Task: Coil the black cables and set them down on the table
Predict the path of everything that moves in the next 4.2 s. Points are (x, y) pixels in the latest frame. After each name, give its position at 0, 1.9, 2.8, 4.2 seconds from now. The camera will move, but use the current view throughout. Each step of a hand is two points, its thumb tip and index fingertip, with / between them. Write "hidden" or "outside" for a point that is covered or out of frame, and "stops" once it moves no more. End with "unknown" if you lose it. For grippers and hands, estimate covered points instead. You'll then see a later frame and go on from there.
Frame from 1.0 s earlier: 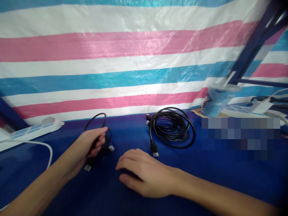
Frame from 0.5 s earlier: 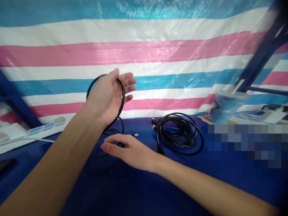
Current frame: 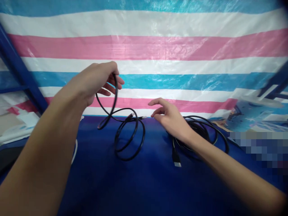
black HDMI cable: (122, 123) (138, 128) (143, 107) (139, 123)
left hand: (121, 73)/(124, 82) (133, 105)/(128, 106) (152, 111)/(147, 114) (164, 123)/(169, 128)
right hand: (154, 116)/(147, 108) (150, 88)/(145, 89) (174, 77)/(171, 82) (146, 93)/(144, 88)

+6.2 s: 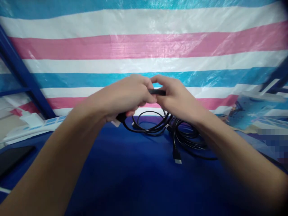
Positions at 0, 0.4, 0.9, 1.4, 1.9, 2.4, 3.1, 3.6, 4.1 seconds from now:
black HDMI cable: (145, 113) (141, 110) (144, 94) (142, 89) (136, 100) (137, 131) (161, 76) (160, 81) (147, 107)
left hand: (152, 101)/(151, 98) (145, 92)/(149, 94) (122, 71)/(112, 76) (128, 71)/(123, 69) (124, 81)/(128, 83) (140, 109)/(140, 105) (144, 107)/(139, 118) (150, 81)/(149, 89) (150, 93)/(142, 98)
right hand: (152, 98)/(146, 92) (150, 97)/(152, 97) (168, 58)/(159, 64) (148, 82)/(150, 77) (141, 96)/(145, 86) (138, 117)/(146, 117) (176, 70)/(175, 70) (174, 76)/(172, 75) (153, 92)/(153, 99)

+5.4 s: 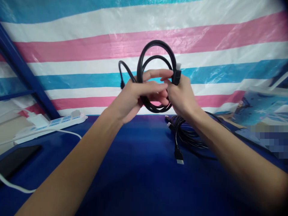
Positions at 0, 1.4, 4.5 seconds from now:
black HDMI cable: (156, 77) (145, 99) (193, 121)
bundle of coiled black cables: (193, 136) (193, 136) (196, 129)
left hand: (166, 84)/(173, 73) (145, 71)/(137, 76) (200, 124)/(198, 124)
right hand: (165, 81)/(163, 80) (152, 89)/(153, 85) (185, 109)/(183, 107)

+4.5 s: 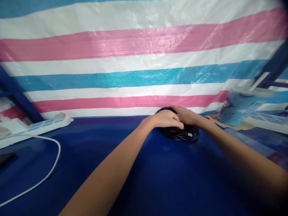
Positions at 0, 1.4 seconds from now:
left hand: (181, 126)/(180, 126) (164, 115)/(161, 109)
right hand: (169, 111)/(168, 108) (178, 117)/(178, 111)

